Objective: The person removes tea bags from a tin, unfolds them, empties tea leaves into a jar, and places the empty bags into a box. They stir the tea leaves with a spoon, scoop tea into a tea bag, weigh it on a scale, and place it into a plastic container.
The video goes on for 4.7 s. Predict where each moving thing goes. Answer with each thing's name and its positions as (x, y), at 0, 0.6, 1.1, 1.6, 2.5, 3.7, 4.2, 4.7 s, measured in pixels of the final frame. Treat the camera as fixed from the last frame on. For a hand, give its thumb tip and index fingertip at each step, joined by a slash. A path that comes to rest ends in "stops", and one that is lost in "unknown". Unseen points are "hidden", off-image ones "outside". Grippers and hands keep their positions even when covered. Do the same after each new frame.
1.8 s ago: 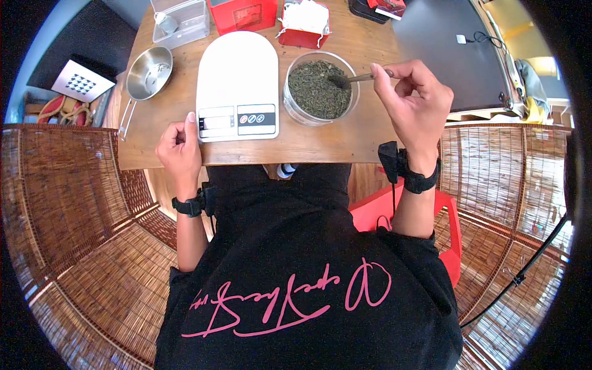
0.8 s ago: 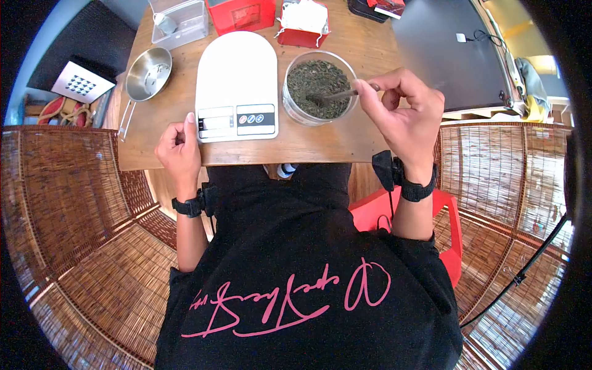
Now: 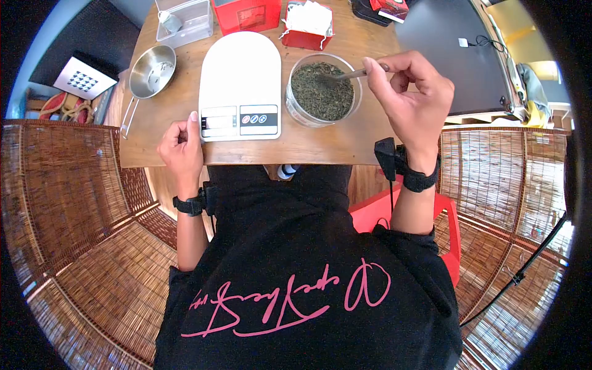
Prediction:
dark wooden spoon: (351, 75) (349, 69) (336, 75) (340, 75) (358, 61) (343, 79) (355, 82) (344, 89)
left hand: (192, 114)/(193, 129) (193, 114)/(192, 130) (193, 115)/(194, 130) (192, 114)/(193, 130) (193, 114)/(193, 130) (189, 115)/(192, 132) (181, 90)/(182, 109) unknown
right hand: (365, 63)/(378, 68) (367, 50)/(375, 53) (348, 62)/(361, 65) (352, 59)/(367, 64) (369, 32)/(376, 37) (347, 65)/(360, 68) (360, 69)/(372, 76) (331, 83)/(345, 87)

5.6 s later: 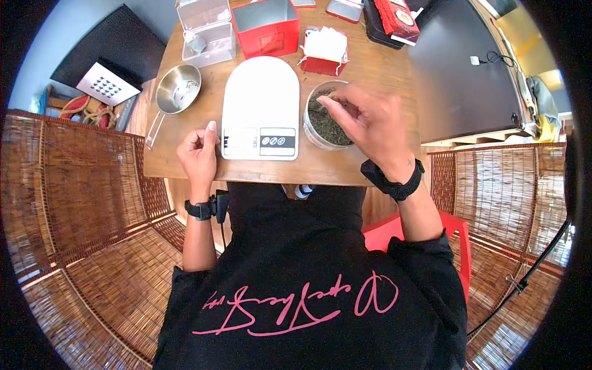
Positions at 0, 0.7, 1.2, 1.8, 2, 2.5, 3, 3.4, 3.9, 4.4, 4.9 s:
dark wooden spoon: (328, 107) (330, 111) (332, 110) (331, 117) (345, 116) (342, 117) (352, 118) (360, 119) (356, 116) (345, 109) (347, 95)
right hand: (325, 104)/(331, 101) (334, 104)/(344, 101) (338, 105)/(347, 103) (330, 111)/(340, 112) (350, 107)/(361, 109) (343, 111)/(351, 111) (339, 120)/(346, 118) (366, 113)/(376, 112) (362, 105)/(371, 106) (344, 100)/(353, 100) (352, 85)/(360, 84)

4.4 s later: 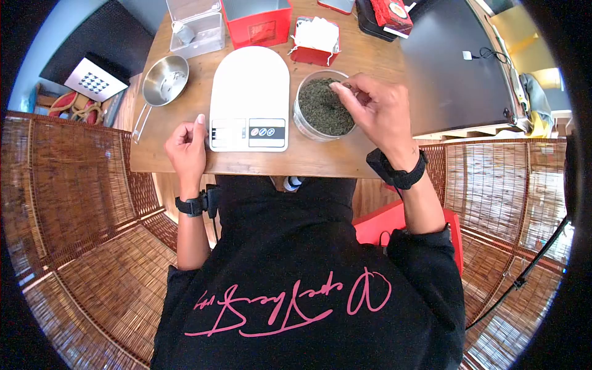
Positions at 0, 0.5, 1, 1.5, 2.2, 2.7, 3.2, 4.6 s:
dark wooden spoon: (337, 98) (340, 83) (344, 83) (337, 88) (327, 94) (326, 94) (329, 106) (351, 108)
left hand: (200, 117)/(203, 133) (200, 116)/(202, 133) (200, 117)/(202, 133) (200, 117)/(203, 133) (200, 117)/(202, 133) (200, 117)/(202, 132) (200, 117)/(202, 133) (180, 28)/(178, 26)
right hand: (336, 89)/(345, 89) (345, 73)/(353, 73) (349, 73)/(358, 74) (326, 87)/(335, 86) (331, 89)/(338, 89) (335, 87)/(341, 84) (336, 96)/(343, 95) (394, 121)/(401, 113)

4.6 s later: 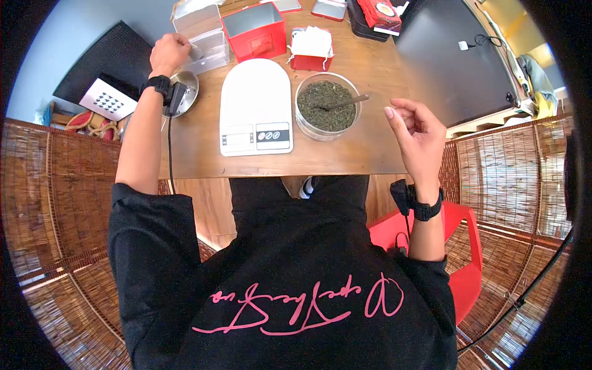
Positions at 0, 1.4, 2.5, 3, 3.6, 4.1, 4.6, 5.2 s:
white drawstring tea bag: (194, 52) (312, 155) (314, 160) (317, 155) (311, 152) (315, 155) (310, 150) (313, 154)
left hand: (187, 47)/(186, 45) (300, 158)/(303, 145) (298, 167)/(304, 155) (309, 163)/(303, 159) (300, 150)/(297, 152) (302, 149)/(301, 153) (296, 143)/(294, 146) (302, 151)/(299, 148)
right hand: (387, 110)/(393, 103) (325, 158)/(325, 153) (327, 158)/(330, 158) (324, 154)/(325, 150) (322, 151)/(324, 148) (321, 148)/(319, 135) (325, 143)/(327, 135) (324, 153)/(328, 150)

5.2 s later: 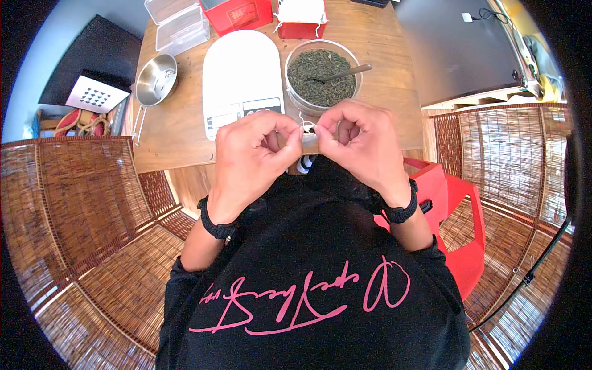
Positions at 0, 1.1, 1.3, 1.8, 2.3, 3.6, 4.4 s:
white drawstring tea bag: (309, 134) (302, 128) (299, 131) (297, 134) (298, 126) (284, 118) (295, 50)
left hand: (295, 133)/(292, 129) (289, 135)/(287, 128) (285, 133)/(281, 123) (280, 136)/(281, 127) (307, 156)/(301, 107) (288, 134)/(282, 109) (308, 55)/(294, 40)
right hand: (321, 134)/(326, 130) (312, 139)/(320, 137) (312, 137)/(317, 138) (311, 134)/(318, 136) (319, 120)/(320, 121) (340, 138)/(341, 130) (346, 157)/(350, 153)

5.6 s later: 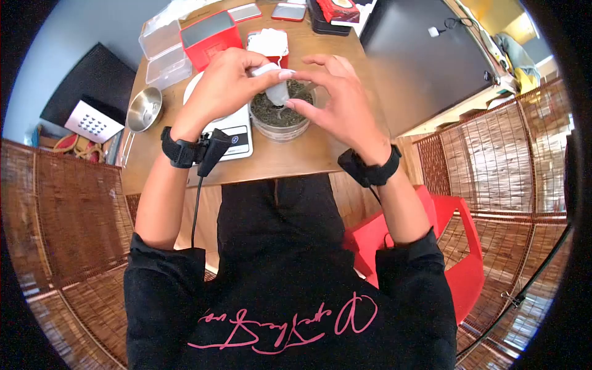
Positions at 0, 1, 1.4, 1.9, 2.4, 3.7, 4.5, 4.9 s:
white drawstring tea bag: (273, 83) (276, 69) (267, 75) (284, 73) (277, 79) (273, 78) (276, 74) (278, 72)
left hand: (284, 76)/(269, 79) (268, 81)/(266, 80) (259, 88)/(257, 85) (267, 85)/(266, 82) (264, 82)/(261, 81) (267, 79)/(259, 73) (260, 73)/(255, 68) (268, 90)/(262, 85)
right hand: (293, 96)/(299, 76) (288, 83)/(291, 80) (284, 81)/(287, 75) (292, 74)/(296, 69) (282, 81)/(288, 75) (284, 81)/(290, 76) (288, 74)/(293, 69) (286, 73)/(293, 67)

